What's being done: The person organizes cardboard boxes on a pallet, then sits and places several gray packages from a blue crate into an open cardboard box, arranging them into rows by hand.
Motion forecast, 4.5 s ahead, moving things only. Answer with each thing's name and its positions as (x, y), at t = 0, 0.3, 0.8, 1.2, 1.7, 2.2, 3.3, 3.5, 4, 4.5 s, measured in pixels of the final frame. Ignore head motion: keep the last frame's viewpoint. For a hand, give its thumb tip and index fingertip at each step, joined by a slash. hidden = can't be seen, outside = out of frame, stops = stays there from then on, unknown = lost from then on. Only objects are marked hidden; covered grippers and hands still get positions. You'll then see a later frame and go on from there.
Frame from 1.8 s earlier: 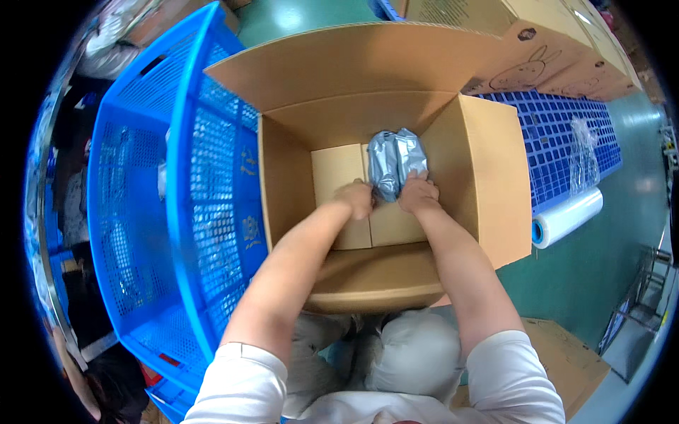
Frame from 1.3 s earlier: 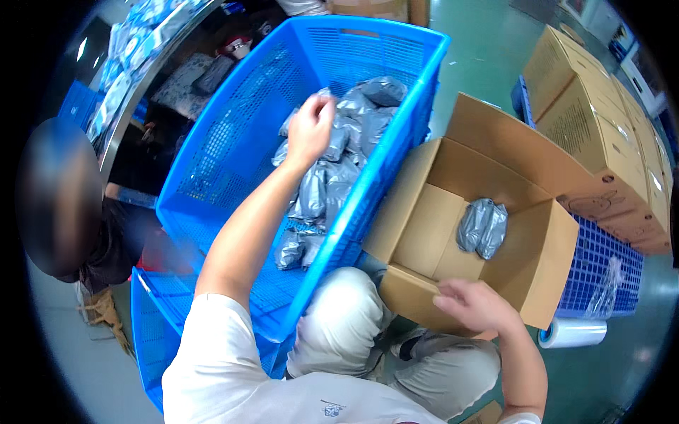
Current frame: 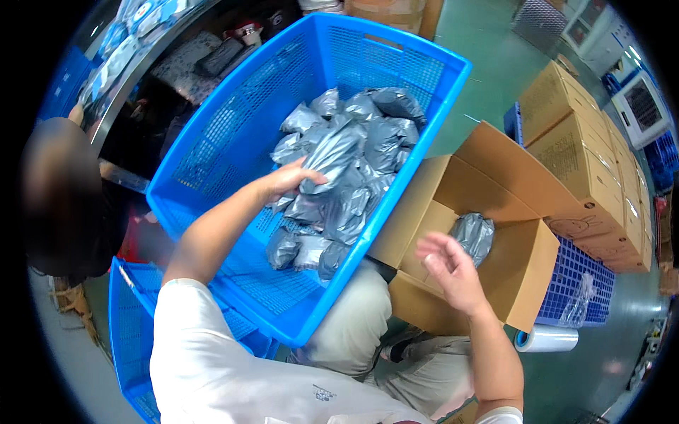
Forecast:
gray plastic package: (333, 156) (521, 208) (505, 246) (482, 259) (464, 231) (444, 221) (453, 217) (450, 232) stops
gray plastic package: hidden hidden (327, 195) (432, 159) (436, 211) (421, 204) (442, 202) (436, 223) stops
gray plastic package: hidden hidden hidden hidden hidden hidden hidden hidden (317, 201) (337, 209)
left hand: (323, 178)/(322, 169) (374, 147)/(398, 147) (332, 210)/(303, 190) (442, 156)/(436, 140) (438, 199)/(433, 201) (424, 226)/(412, 210) (446, 219)/(444, 216) (474, 189)/(475, 182) (276, 198)/(272, 191) (322, 224)/(346, 199)
right hand: (426, 262)/(428, 234) (532, 254)/(507, 216) (526, 252)/(502, 239) (486, 251)/(467, 254) (470, 225)/(450, 229) (447, 219)/(451, 223) (429, 236)/(430, 236) (420, 259)/(420, 263) (419, 312)/(419, 294) (422, 291)/(428, 265)

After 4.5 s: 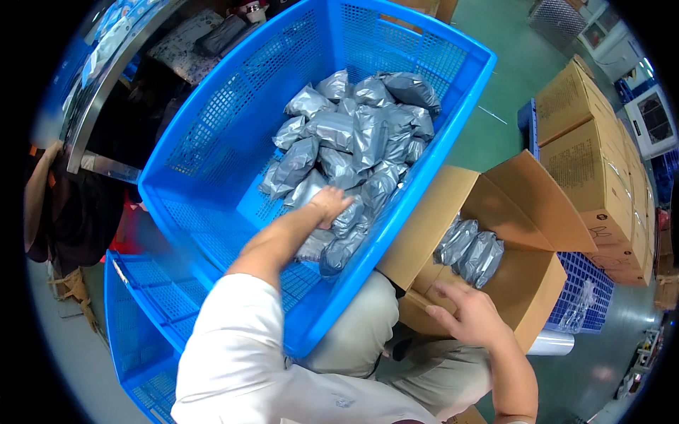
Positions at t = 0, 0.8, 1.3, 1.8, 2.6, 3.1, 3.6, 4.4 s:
gray plastic package: (342, 210) (536, 293) (477, 307) (440, 282) (469, 309) (461, 304) (469, 297) (471, 296)
gray plastic package: (296, 163) (306, 153) (267, 137) (476, 244) (445, 291) (439, 293) (447, 291) (454, 288)
left hand: (325, 225)/(351, 199) (319, 175)/(293, 140) (265, 127)/(247, 105) (492, 256)/(481, 208) (463, 294)/(455, 266) (455, 290)/(441, 272) (426, 308)/(423, 307) (294, 234)/(288, 196)
right hand: (432, 312)/(439, 283) (550, 306)/(541, 286) (484, 297)/(472, 302) (447, 283)/(450, 289) (471, 290)/(474, 290) (456, 293)/(473, 281) (445, 298)/(448, 291) (467, 317)/(471, 305)

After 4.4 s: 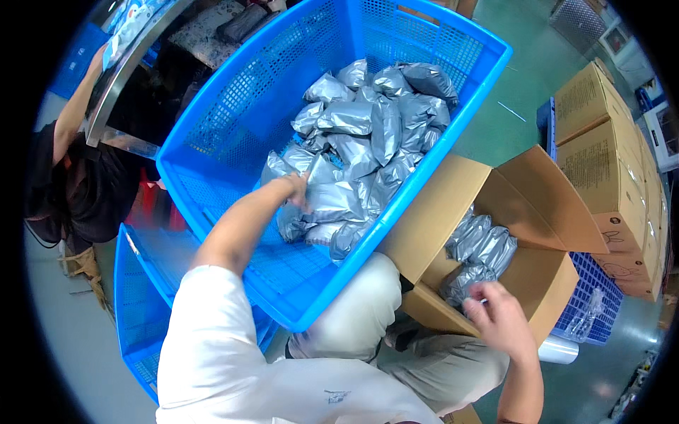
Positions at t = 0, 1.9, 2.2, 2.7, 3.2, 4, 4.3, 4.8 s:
gray plastic package: (333, 201) (435, 280) (418, 275) (413, 270) (419, 277) (424, 267) (444, 274) (444, 274)
gray plastic package: hidden hidden hidden (269, 187) (482, 262) (415, 246) (431, 264) (431, 264)
left hand: (308, 212)/(304, 175) (328, 229)/(312, 220) (320, 231)/(308, 220) (299, 191)/(293, 178) (489, 263)/(467, 236) (407, 252)/(406, 244) (480, 276)/(473, 264) (295, 180)/(294, 163)
right hand: (469, 305)/(475, 294) (459, 264)/(439, 275) (433, 279)/(440, 284) (423, 253)/(437, 270) (433, 261)/(450, 258) (421, 272)/(424, 271) (439, 270)/(442, 278) (465, 320)/(475, 311)

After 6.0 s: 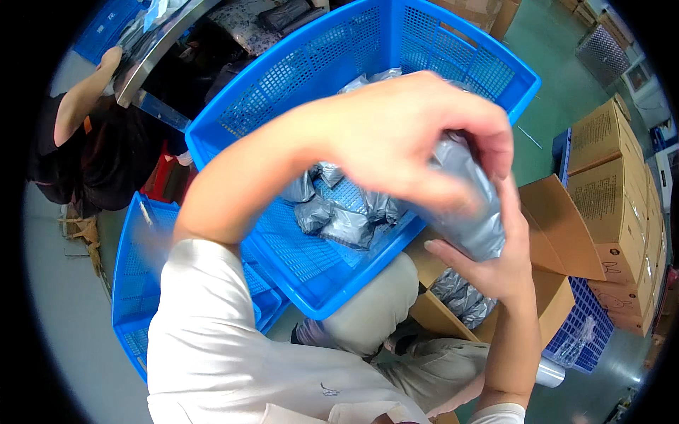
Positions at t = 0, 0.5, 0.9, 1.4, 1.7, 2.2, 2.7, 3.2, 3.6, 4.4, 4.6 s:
gray plastic package: (462, 196) (573, 303) (505, 318) (511, 272) (510, 273) (515, 283) stops
gray plastic package: (319, 166) (319, 166) (314, 179) (564, 217) (569, 282) (513, 261) (508, 266) stops
gray plastic package: hidden hidden hidden hidden hidden hidden hidden (367, 163) (387, 177) (513, 238) (528, 274)
left hand: (470, 205)/(500, 153) (313, 148)/(277, 143) (290, 171)/(269, 160) (447, 131)/(433, 81) (548, 254)/(532, 243) (497, 272)/(499, 252) (590, 260)/(580, 251) (383, 140)/(371, 147) (430, 151)/(395, 143) (512, 214)/(535, 191) (514, 199)/(527, 192)
right hand: (441, 234)/(487, 160) (596, 317)/(585, 263) (515, 313)/(522, 311) (504, 270)/(526, 272) (503, 270)/(525, 274) (504, 269)/(517, 267) (504, 270)/(510, 265) (474, 327)/(480, 303) (444, 309)/(456, 293) (551, 276)/(542, 222) (566, 278)/(543, 237)

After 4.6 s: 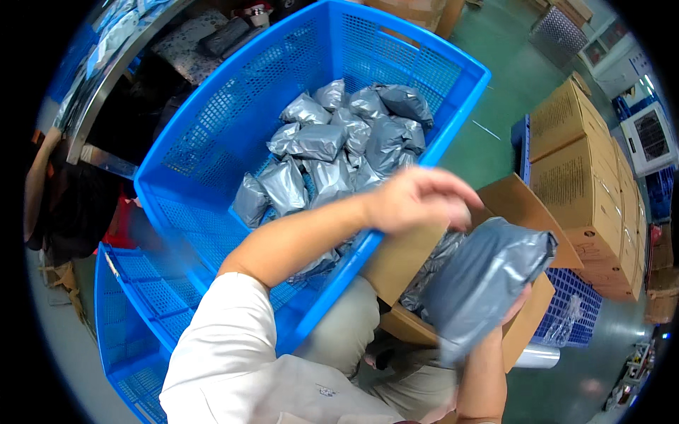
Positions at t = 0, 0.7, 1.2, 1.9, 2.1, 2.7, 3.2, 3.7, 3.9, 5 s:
gray plastic package: (488, 284) (527, 303) (534, 287) (526, 276) (525, 266) (453, 301) (454, 251) stops
gray plastic package: hidden hidden hidden hidden (321, 127) (456, 266) (436, 229) (446, 234) stops
left hand: (456, 215)/(473, 201) (352, 222)/(331, 198) (358, 221)/(338, 197) (347, 210)/(325, 189) (331, 165)/(306, 140) (459, 279)/(461, 220) (430, 260)/(435, 234) (437, 256)/(443, 240) (467, 240)/(472, 229) (345, 130)/(338, 134)
right hand: (532, 281)/(501, 241) (554, 310)/(544, 288) (556, 294)/(546, 272) (544, 284)/(533, 263) (547, 275)/(530, 253) (471, 291)/(451, 286) (438, 270)/(458, 253) (443, 274)/(458, 254) (422, 307)/(427, 295) (412, 311)/(424, 284)

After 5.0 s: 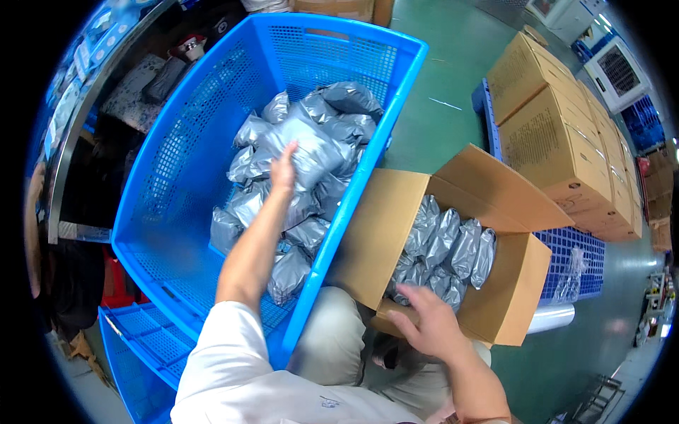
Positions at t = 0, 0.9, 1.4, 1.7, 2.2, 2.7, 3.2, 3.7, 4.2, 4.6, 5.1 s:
gray plastic package: (302, 151) (520, 297) (489, 301) (476, 304) (473, 305) (469, 300) (454, 320) (454, 320) (454, 320) (454, 320) hidden
gray plastic package: (289, 275) (255, 262) (232, 183) (437, 264) (428, 289) (445, 298) stops
gray plastic package: hidden hidden hidden hidden hidden hidden (279, 230) (285, 242) (357, 249) (507, 274) (479, 310)
left hand: (294, 143)/(290, 147) (288, 269)/(277, 254) (224, 181)/(225, 147) (442, 258)/(432, 216) (426, 295)/(422, 269) (451, 298)/(449, 280) (265, 240)/(255, 215) (277, 254)/(274, 231) (293, 286)/(343, 190) (262, 229)/(256, 227) (249, 263)/(248, 264)
right hand: (394, 317)/(402, 286) (519, 292)/(531, 282) (469, 298)/(499, 288) (453, 295)/(485, 290) (443, 306)/(469, 293) (444, 307)/(457, 298) (416, 341)/(423, 310) (405, 317)/(414, 294) (335, 304)/(379, 169) (509, 285)/(523, 267) (490, 304)/(479, 304)

